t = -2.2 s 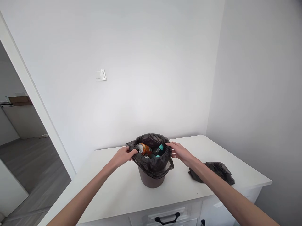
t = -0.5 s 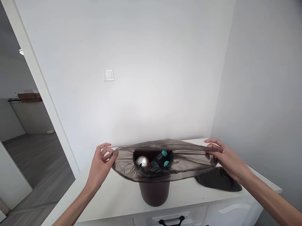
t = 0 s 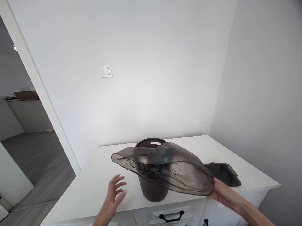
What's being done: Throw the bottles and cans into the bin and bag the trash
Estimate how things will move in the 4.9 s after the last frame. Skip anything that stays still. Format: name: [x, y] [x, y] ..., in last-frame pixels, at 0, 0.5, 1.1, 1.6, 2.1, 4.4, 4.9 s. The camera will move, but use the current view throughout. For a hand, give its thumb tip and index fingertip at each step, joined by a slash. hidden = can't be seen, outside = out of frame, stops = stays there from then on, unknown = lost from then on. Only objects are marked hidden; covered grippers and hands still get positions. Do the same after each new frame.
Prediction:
black trash bag filled with bottles and cans: [158, 165] [159, 159] [154, 150] [153, 157] [151, 158] hidden [153, 162]
left hand: [122, 184]/[119, 173] [140, 149]/[141, 144] [126, 132]/[128, 132] [134, 128]/[134, 134] [139, 131]/[141, 140] [147, 148]/[148, 137] [145, 155]/[148, 154]

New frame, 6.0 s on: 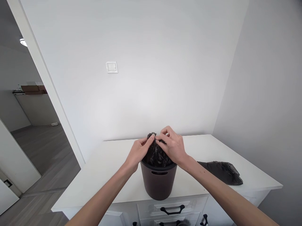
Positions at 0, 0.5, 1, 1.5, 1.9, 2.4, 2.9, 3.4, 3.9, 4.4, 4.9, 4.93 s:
dark purple waste bin: [159, 177] [159, 177] [159, 177] [159, 177] [159, 177] [160, 176] [159, 176] [159, 175] [161, 172] [160, 169] [156, 172] [156, 172]
black trash bag filled with bottles and cans: [157, 155] [156, 155] [158, 153] [155, 154] [160, 153] [155, 153] [153, 153] [156, 151] [158, 150] [157, 148] [156, 155] [157, 156]
left hand: [154, 135]/[157, 145] [147, 136]/[146, 144] [135, 136]/[136, 139] [154, 125]/[154, 133] [151, 153]/[143, 137] [158, 170]/[145, 147] [154, 168]/[150, 166] [154, 168]/[152, 165] [157, 165]/[151, 158] [156, 163]/[152, 158] [155, 179]/[146, 140] [154, 179]/[147, 142]
right hand: [158, 137]/[157, 140] [163, 154]/[159, 147] [174, 157]/[173, 150] [160, 154]/[157, 148] [162, 143]/[162, 145] [157, 143]/[154, 143] [155, 143]/[151, 144] [155, 138]/[152, 139] [157, 138]/[155, 138] [157, 134]/[155, 135] [156, 141]/[154, 142] [157, 141]/[155, 142]

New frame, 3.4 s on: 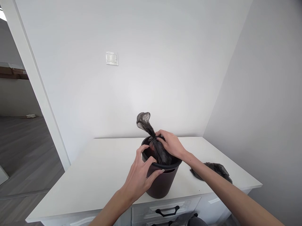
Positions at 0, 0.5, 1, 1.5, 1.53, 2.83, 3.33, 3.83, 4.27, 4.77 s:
dark purple waste bin: [161, 176] [162, 173] [162, 170] [159, 173] [159, 174] [161, 182] [163, 177] [151, 159] [145, 152] [146, 152]
black trash bag filled with bottles and cans: [159, 151] [161, 150] [160, 148] [161, 155] [162, 156] [160, 159] [184, 122] [197, 144] [189, 146] [190, 147]
left hand: [160, 169]/[157, 166] [162, 165]/[156, 158] [161, 163]/[156, 159] [161, 181]/[153, 139] [160, 181]/[153, 141] [159, 182]/[145, 162] [157, 178]/[152, 163] [157, 158]/[155, 156] [151, 151]/[149, 151] [151, 152]/[149, 149]
right hand: [159, 138]/[156, 138] [161, 137]/[158, 138] [161, 133]/[159, 134] [163, 140]/[160, 141] [164, 141]/[161, 141] [162, 151]/[161, 151] [191, 107]/[192, 105] [211, 138]/[215, 138] [201, 146]/[203, 145] [209, 152]/[210, 149]

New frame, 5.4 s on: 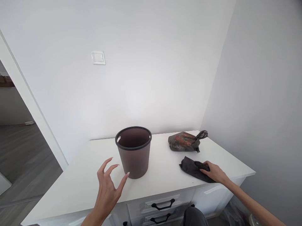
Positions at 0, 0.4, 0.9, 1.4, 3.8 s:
empty black trash bag: [197, 169] [171, 180] [159, 200] outside [89, 188]
left hand: [125, 176]/[119, 166] [135, 207]/[136, 193] [137, 210]/[142, 202] [141, 192]/[139, 197] outside
right hand: [201, 169]/[202, 166] [180, 175]/[176, 171] [179, 185]/[177, 177] outside/[153, 219] [112, 136]/[108, 126]

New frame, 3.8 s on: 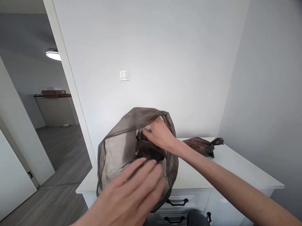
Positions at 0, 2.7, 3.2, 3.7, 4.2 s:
empty black trash bag: [136, 151] hidden [147, 141] [152, 140] [152, 142]

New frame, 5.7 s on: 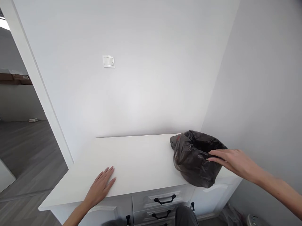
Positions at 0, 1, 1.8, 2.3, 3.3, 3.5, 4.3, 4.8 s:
dark purple waste bin: [198, 164] [214, 162] stops
black trash bag filled with bottles and cans: [175, 141] [175, 141] [175, 141] [175, 141] [175, 141] [177, 142] [152, 149] [158, 152]
empty black trash bag: [198, 157] [218, 150] stops
left hand: [114, 181]/[116, 169] [119, 169]/[116, 160] [120, 166]/[116, 158] [120, 166]/[116, 158] [119, 168]/[116, 160] [119, 168]/[116, 161] unknown
right hand: [212, 158]/[211, 155] [171, 163]/[172, 156] [172, 163]/[173, 156] unknown

